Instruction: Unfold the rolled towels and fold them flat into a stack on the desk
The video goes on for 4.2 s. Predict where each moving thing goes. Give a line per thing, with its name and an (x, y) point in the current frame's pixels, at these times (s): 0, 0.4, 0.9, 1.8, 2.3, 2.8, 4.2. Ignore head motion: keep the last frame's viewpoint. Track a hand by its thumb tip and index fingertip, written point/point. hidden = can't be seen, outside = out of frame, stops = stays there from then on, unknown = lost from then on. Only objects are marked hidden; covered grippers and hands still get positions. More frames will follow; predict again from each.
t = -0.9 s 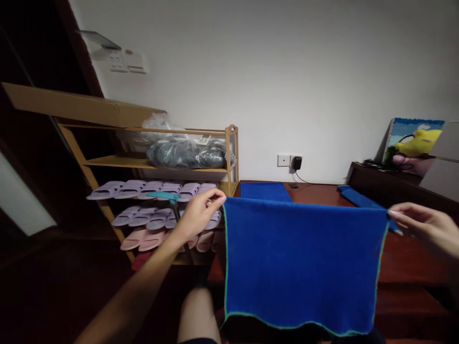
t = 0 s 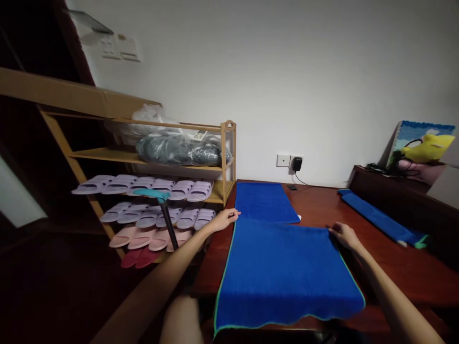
dark blue towel with green trim: (285, 269) (280, 267) (279, 260) (277, 257) (277, 257) (277, 257) hidden
left hand: (239, 216)/(237, 221) (238, 212)/(237, 216) (234, 202)/(234, 205) (272, 225)/(270, 214) (262, 232)/(263, 217) (236, 272)/(244, 248) unknown
right hand: (330, 229)/(333, 232) (326, 229)/(328, 232) (326, 221)/(327, 224) (283, 225)/(285, 215) (307, 238)/(305, 223) (321, 278)/(313, 253) unknown

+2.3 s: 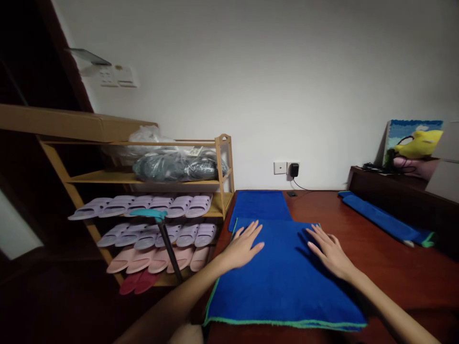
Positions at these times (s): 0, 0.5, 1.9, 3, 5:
dark blue towel with green trim: (282, 269) (282, 269) hidden (284, 283) (287, 286)
left hand: (263, 244)/(263, 227) (238, 290)/(246, 262) unknown
right hand: (310, 246)/(307, 230) (328, 288)/(318, 261) unknown

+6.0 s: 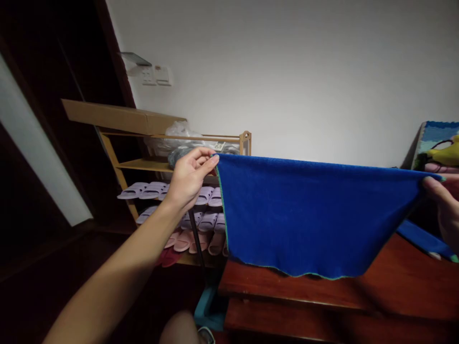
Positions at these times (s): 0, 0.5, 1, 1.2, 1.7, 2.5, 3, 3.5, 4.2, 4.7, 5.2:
dark blue towel with green trim: (310, 218) (297, 213) (297, 208) (298, 217) (287, 226) (281, 232) (279, 236) (279, 240) (277, 238) (280, 235) (282, 230)
left hand: (222, 160)/(215, 158) (214, 160)/(208, 156) (213, 157)/(208, 156) (213, 158)/(208, 160) (224, 174)/(226, 173) (243, 184)/(241, 187) (252, 200)/(247, 195) (252, 205)/(249, 197) (266, 215)/(263, 206) (266, 242)/(267, 227) (272, 246)/(272, 229)

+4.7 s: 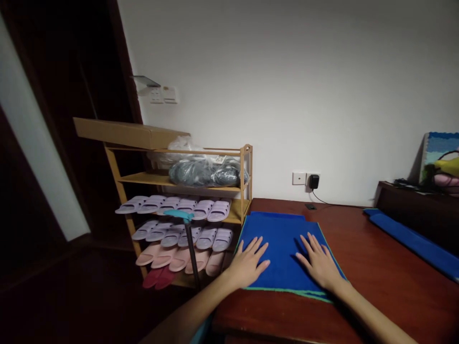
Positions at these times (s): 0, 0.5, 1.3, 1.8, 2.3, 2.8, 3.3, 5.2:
dark blue towel with green trim: (284, 254) (287, 249) (284, 226) (284, 221) (281, 217) stops
lighter blue plush towel: (410, 242) (410, 242) (410, 242) (410, 242) (410, 242) (403, 241) (402, 255) (300, 287)
right hand: (297, 258)/(300, 239) (296, 269)/(297, 248) (290, 253)/(291, 238) (289, 243)/(289, 231) (374, 244)/(380, 235) (423, 270)/(435, 274) (421, 279)/(431, 275) outside

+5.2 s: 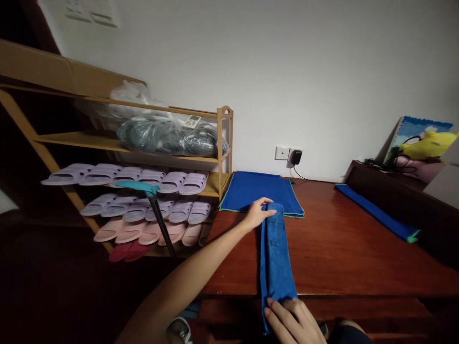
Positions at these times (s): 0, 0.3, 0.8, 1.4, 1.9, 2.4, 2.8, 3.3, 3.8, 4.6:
lighter blue plush towel: (278, 258) (269, 246) (265, 248) (279, 250) (277, 248) (289, 251) (286, 253) (297, 250) (301, 255) (307, 256)
left hand: (276, 213)/(274, 204) (269, 204)/(268, 196) (252, 210)/(256, 210) (259, 232)/(262, 219) (276, 232)/(272, 215) stops
right hand: (278, 324)/(267, 308) (269, 310)/(262, 288) (264, 255)/(268, 236) (303, 250)/(301, 231) (285, 256)/(284, 236) (326, 253)/(324, 240) (312, 250)/(309, 240) (336, 243)/(338, 231) (337, 247)/(330, 235) (361, 288)/(351, 262)

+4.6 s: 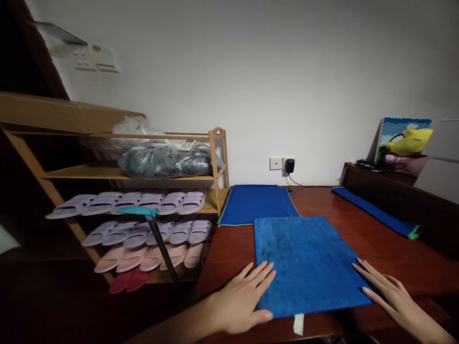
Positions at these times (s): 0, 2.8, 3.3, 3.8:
lighter blue plush towel: (305, 263) (330, 260) (316, 264) (308, 263)
left hand: (274, 313)/(281, 269) (265, 318)/(277, 285) (223, 329)/(236, 306) (227, 235)/(227, 232)
right hand: (366, 292)/(353, 265) (364, 218)/(370, 229) (365, 228)/(369, 231) (362, 228)/(357, 222)

